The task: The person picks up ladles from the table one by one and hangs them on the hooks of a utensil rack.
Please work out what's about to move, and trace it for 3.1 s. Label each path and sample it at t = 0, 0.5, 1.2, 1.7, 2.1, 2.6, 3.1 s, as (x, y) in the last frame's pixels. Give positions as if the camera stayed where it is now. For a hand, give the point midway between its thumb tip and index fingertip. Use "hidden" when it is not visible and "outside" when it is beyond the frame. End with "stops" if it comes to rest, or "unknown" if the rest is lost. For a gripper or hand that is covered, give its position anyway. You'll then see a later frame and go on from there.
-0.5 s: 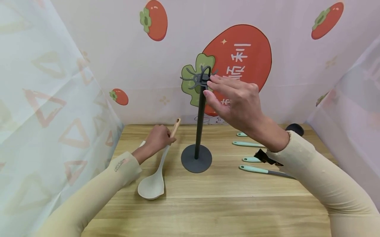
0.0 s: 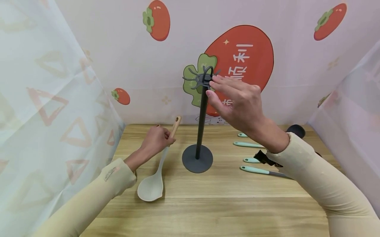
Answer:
white ladle with wooden handle: (161, 164) (159, 164) (155, 165) (154, 162) (155, 157) (158, 147) (164, 137)
left hand: (170, 141) (167, 143) (161, 144) (158, 143) (159, 138) (161, 132) (167, 121)

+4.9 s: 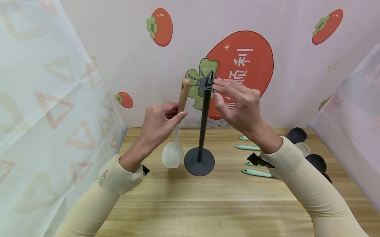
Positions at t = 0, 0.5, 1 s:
white ladle with wooden handle: (177, 128) (180, 127) (185, 125)

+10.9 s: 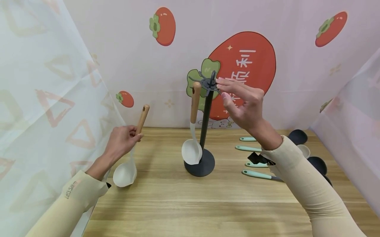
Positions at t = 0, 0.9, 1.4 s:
white ladle with wooden handle: (133, 149) (146, 135) (153, 127)
left hand: (138, 135) (149, 122) (156, 115)

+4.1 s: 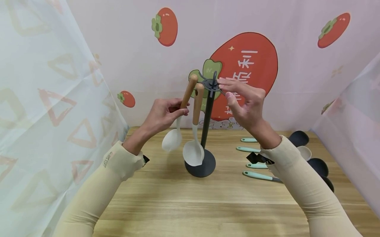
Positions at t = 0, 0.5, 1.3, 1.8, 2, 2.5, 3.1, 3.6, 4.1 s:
white ladle with wooden handle: (179, 117) (183, 117) (186, 115) (191, 116) stops
left hand: (186, 109) (190, 110) (191, 109) (193, 108) (195, 109) (196, 110) (195, 110) (191, 107) (180, 99)

